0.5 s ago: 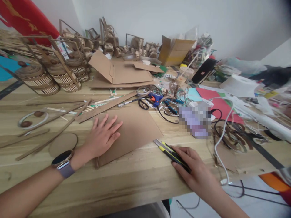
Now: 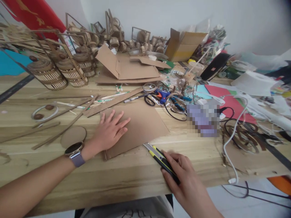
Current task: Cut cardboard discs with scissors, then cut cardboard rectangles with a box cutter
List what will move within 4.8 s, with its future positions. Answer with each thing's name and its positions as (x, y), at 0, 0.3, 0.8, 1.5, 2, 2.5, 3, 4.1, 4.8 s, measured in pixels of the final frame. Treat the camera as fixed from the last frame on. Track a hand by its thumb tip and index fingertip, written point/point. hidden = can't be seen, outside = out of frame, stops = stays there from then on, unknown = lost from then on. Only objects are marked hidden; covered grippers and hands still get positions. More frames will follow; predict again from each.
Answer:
yellow and black box cutter: (162, 162) (150, 167) (142, 171) (134, 176) (130, 172) (130, 165) (127, 169) (178, 125) (178, 125)
large cardboard sheet: (135, 128) (135, 128) (135, 128) (135, 128) (135, 128) (135, 128) (135, 128) (132, 128) (140, 89)
left hand: (128, 128)/(129, 119) (126, 126)/(130, 119) (126, 126)/(131, 119) (126, 125)/(130, 116) (127, 125)/(130, 115) (127, 126)/(130, 115) (128, 126)/(131, 116) (97, 151)/(101, 139) unknown
right hand: (165, 170)/(160, 152) (156, 175)/(149, 156) (150, 179)/(142, 160) (144, 183)/(135, 164) (142, 177)/(129, 163) (143, 170)/(131, 160) (141, 176)/(127, 165) (164, 130)/(160, 126) unknown

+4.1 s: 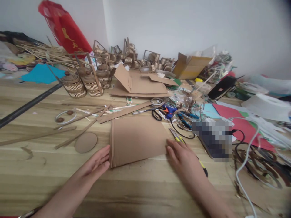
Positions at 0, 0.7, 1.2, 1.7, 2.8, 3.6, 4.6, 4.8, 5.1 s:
large cardboard sheet: (139, 140) (149, 104) (155, 82) (149, 87) stops
narrow cardboard rectangle: hidden hidden (144, 148) (138, 139) (136, 152) stops
cardboard disc: (86, 142) (86, 142) (86, 142) (86, 142) (86, 140) (156, 154) stops

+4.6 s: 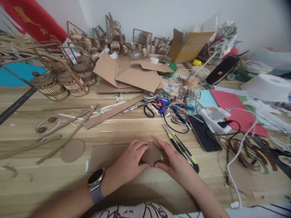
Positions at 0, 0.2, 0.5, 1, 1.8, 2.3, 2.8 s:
narrow cardboard rectangle: (123, 157) (123, 157) (123, 157) (123, 157) (128, 149) (119, 136) (106, 139)
cardboard disc: (151, 154) (150, 154) (150, 155) (137, 154) (74, 149) (64, 150) (64, 150)
left hand: (145, 165)/(151, 150) (146, 165)/(150, 152) (149, 167)/(151, 156) (133, 163)/(136, 154) (77, 155)/(74, 153) (82, 149)/(81, 142) (109, 151)/(112, 156)
right hand: (158, 162)/(154, 138) (161, 161)/(156, 139) (161, 160)/(154, 139) (160, 163)/(153, 137) (162, 160)/(157, 148) (155, 158)/(154, 147) (142, 155)/(127, 177)

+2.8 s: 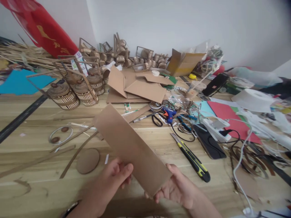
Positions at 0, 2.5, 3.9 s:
large cardboard sheet: (146, 90) (146, 90) (149, 125)
narrow cardboard rectangle: (132, 149) (178, 115) (173, 90)
left hand: (132, 161)/(130, 166) (127, 158)/(130, 166) (90, 161)/(89, 160)
right hand: (165, 164)/(150, 187) (187, 131)/(186, 137) (176, 140)/(177, 149)

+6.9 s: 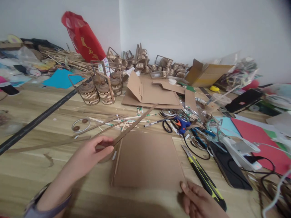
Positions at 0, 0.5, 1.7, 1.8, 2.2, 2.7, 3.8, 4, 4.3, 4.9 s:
large cardboard sheet: (147, 160) (152, 151) stops
long cardboard strip: (133, 126) (172, 131) (144, 168) (144, 168) (148, 168) (149, 167) stops
left hand: (113, 144)/(113, 143) (168, 189)/(173, 172) (115, 170)/(122, 161) (116, 171)/(123, 161) (119, 169)/(127, 159) (120, 167)/(127, 163) (120, 166)/(127, 163) stops
right hand: (177, 179)/(184, 200) (170, 159)/(163, 157) (171, 189)/(165, 175) (172, 185)/(165, 169) (178, 174)/(172, 168) (180, 176)/(173, 169) (188, 177)/(175, 170) (188, 176)/(176, 170) (188, 176)/(175, 170) (189, 178)/(176, 170)

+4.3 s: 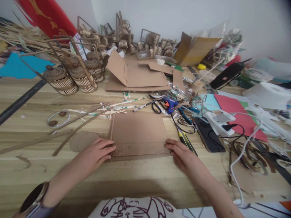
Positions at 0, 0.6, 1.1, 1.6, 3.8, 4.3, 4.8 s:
right hand: (175, 150)/(163, 147) (176, 151)/(164, 147) (174, 149)/(164, 147) (174, 149)/(164, 147) (174, 147)/(162, 142) (174, 147)/(163, 147) (147, 107)/(147, 104)

